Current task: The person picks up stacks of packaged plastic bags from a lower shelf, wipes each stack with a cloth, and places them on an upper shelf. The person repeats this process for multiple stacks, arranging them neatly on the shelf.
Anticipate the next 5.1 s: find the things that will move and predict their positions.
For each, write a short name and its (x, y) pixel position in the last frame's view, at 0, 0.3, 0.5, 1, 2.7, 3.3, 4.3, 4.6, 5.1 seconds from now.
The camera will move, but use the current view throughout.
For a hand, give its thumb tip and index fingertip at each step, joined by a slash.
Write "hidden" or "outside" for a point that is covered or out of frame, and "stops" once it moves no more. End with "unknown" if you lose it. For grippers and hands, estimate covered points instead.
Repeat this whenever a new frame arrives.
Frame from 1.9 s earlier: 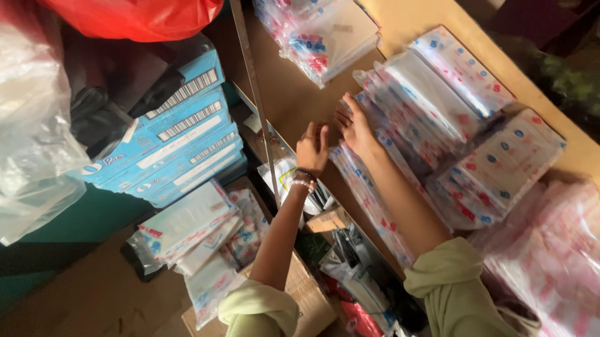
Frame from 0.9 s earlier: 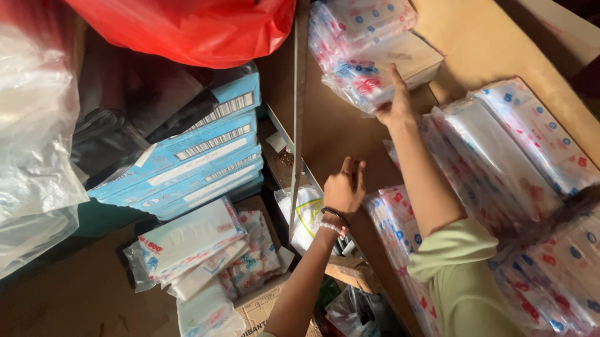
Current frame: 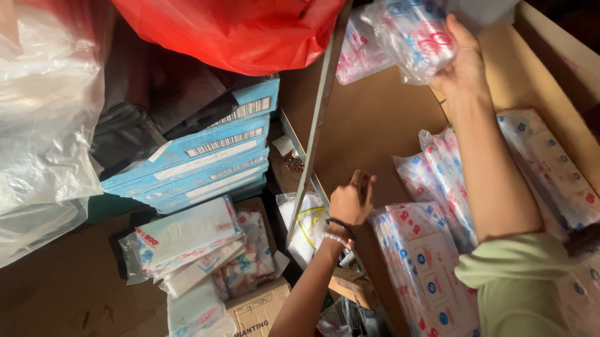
stack of clear bag packs with red and blue printed end: (433, 30) (407, 23) (400, 31) (400, 21) (380, 54) (378, 58) (386, 50) (388, 42) (388, 35)
stack of bag packs printed 5+5: (427, 267) (427, 267) (427, 267) (427, 267) (427, 267) (418, 284) (371, 184) (390, 119) (394, 91)
left hand: (372, 178)/(367, 179) (374, 179)/(366, 180) (374, 181)/(366, 181) (373, 118)/(372, 83) (361, 60)/(382, 34) (355, 62)/(378, 39) (363, 65)/(382, 37) (364, 64)/(386, 36) (367, 65)/(387, 37)
right hand: (453, 12)/(433, 20) (410, 13)/(389, 18) (394, 10)/(381, 16) (387, 4)/(373, 12) (445, 289)/(464, 262) (421, 276)/(416, 273) (384, 159)/(376, 158) (403, 108)/(396, 109) (399, 81)/(388, 81)

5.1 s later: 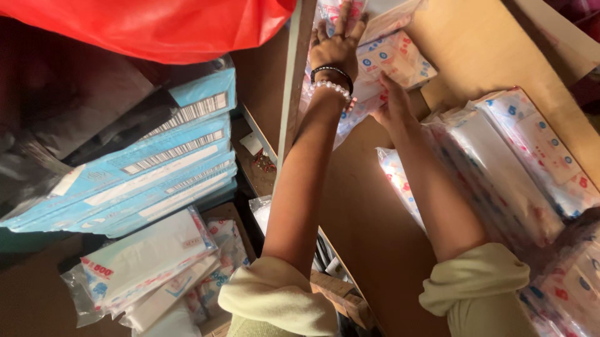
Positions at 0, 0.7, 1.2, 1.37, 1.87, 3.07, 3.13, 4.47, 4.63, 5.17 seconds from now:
stack of clear bag packs with red and blue printed end: (366, 11) (368, 13) outside (368, 0) outside hidden hidden hidden hidden hidden
stack of bag packs printed 5+5: (377, 77) (383, 71) (377, 81) (377, 81) (377, 81) (377, 81) (377, 81) (370, 77) (370, 74) (364, 95)
left hand: (343, 48)/(364, 14) (352, 52)/(370, 15) (358, 38)/(367, 11) (355, 30)/outside outside (329, 7)/outside (328, 13)/outside (325, 121)/(332, 76) (327, 121)/(332, 79) (335, 142)/(325, 106)
right hand: (381, 65)/(368, 66) (358, 85)/(407, 54) (358, 14)/outside outside outside (329, 28)/outside (330, 29)/outside (338, 77)/(352, 39) (339, 92)/(343, 69) (343, 140)/(340, 113)

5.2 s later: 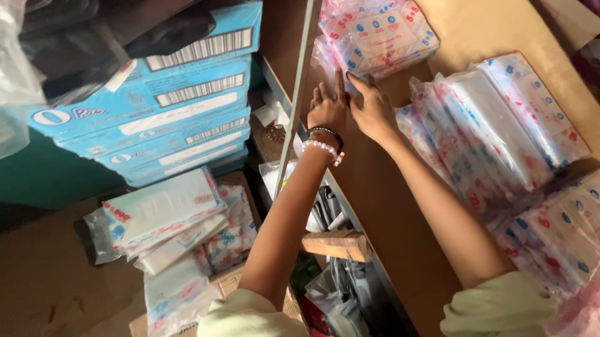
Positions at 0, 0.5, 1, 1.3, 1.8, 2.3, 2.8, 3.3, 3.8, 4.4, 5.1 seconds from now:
stack of bag packs printed 500: (161, 210) (161, 210) (161, 210) (161, 210) (162, 207) (167, 208) (186, 236) (219, 260) (317, 289) (415, 298) (396, 283)
left hand: (344, 105)/(337, 67) (321, 174)/(302, 128) (187, 198)/(173, 176) (151, 221)/(132, 212) (127, 227)/(115, 237) (135, 230)/(132, 243) (146, 267)/(147, 278) (158, 304)/(160, 300) (231, 329)/(229, 304) (364, 304)/(353, 279) (345, 266)/(331, 263)
right hand: (351, 97)/(350, 72) (317, 157)/(309, 129) (222, 195)/(221, 176) (210, 198)/(217, 183) (197, 193)/(211, 181) (204, 200)/(212, 200) (232, 232)/(236, 226) (282, 273)/(287, 253) outside/(396, 321) outside outside

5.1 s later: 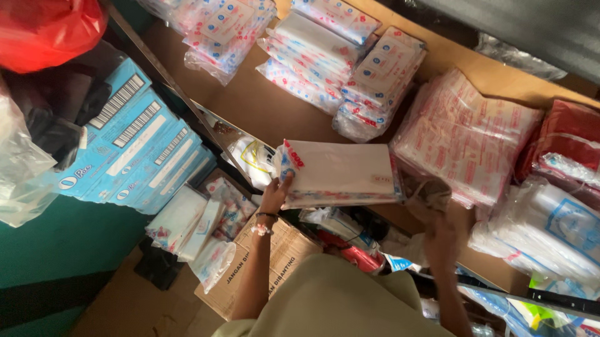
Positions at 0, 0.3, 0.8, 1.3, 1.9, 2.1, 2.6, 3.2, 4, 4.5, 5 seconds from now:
beige checked cloth: (427, 198) (434, 183) (339, 163) (358, 178) (356, 164) (334, 165) (363, 196) (368, 206) (344, 195) (317, 200) (301, 195)
left hand: (292, 177)/(290, 183) (295, 182)/(293, 178) (299, 188)/(297, 182) (297, 190)/(294, 184) (298, 188)/(285, 175) (291, 185)/(283, 176) (278, 182)/(274, 172) (347, 247)/(355, 223) (318, 207)/(327, 189) (286, 211)/(290, 194) (276, 194)/(268, 176)
right hand: (429, 220)/(436, 204) (424, 189)/(429, 183) (304, 176)/(307, 160) (353, 156)/(358, 147) (325, 164)/(326, 151) (291, 180)/(291, 165) (355, 219)/(352, 208) (355, 225)/(353, 212) (343, 167)/(344, 147) stops

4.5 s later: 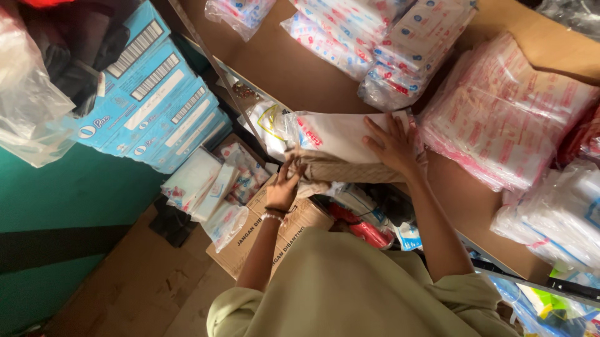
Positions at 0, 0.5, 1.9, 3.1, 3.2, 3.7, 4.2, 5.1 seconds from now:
stack of bag packs printed 500: (352, 140) (350, 140) (358, 148) (356, 148) (358, 149) (365, 142) (360, 146) (359, 149)
beige checked cloth: (333, 170) (319, 161) (324, 159) (465, 192) (502, 190) (395, 176) (436, 192) (423, 182)
left hand: (301, 179)/(306, 162) (293, 159)/(287, 139) (305, 154)/(294, 139) (358, 196)/(360, 168) (338, 181)/(349, 159) (336, 135)/(338, 134) (331, 161)/(329, 152) (328, 158)/(329, 154)
right hand: (364, 142)/(367, 120) (364, 142)/(366, 119) (366, 140)/(366, 117) (467, 204)/(507, 186) (517, 203)/(574, 202) (359, 181)/(355, 165) (449, 185)/(456, 168) (424, 163)/(441, 150)

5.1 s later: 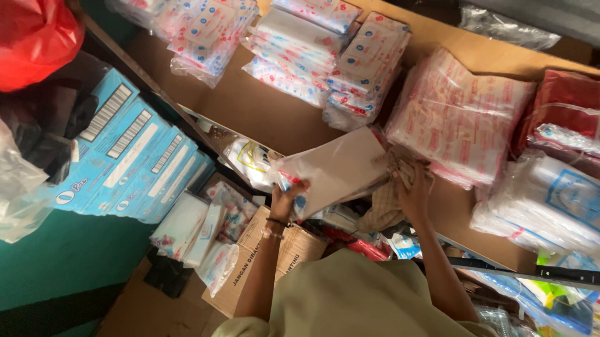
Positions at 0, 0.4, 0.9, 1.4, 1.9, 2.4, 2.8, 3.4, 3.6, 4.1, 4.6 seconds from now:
stack of bag packs printed 500: (333, 170) (339, 174) (326, 174) (319, 185) (330, 176) (322, 184) (324, 187) (331, 176) (331, 181) (336, 179) (329, 186)
beige checked cloth: (398, 192) (418, 187) (347, 179) (371, 159) (303, 187) (326, 135) (304, 156) (296, 190) (308, 209) (334, 217) (338, 147)
left hand: (305, 184)/(306, 180) (313, 207)/(328, 187) (304, 221)/(318, 209) (299, 218)/(274, 201) (302, 221)/(280, 202) (296, 223)/(270, 207) (281, 221)/(294, 216) (257, 225)/(291, 204) (257, 224)/(291, 206) (281, 215)/(287, 203) (317, 210)/(301, 195)
right hand: (396, 174)/(408, 160) (441, 176)/(459, 167) (325, 202)/(328, 183) (344, 153)/(349, 136) (271, 210)/(266, 204) (323, 126)/(325, 107) (294, 168)/(286, 154) (297, 234)/(291, 226) (309, 242)/(299, 232) (366, 240)/(360, 231) (340, 182)/(330, 161)

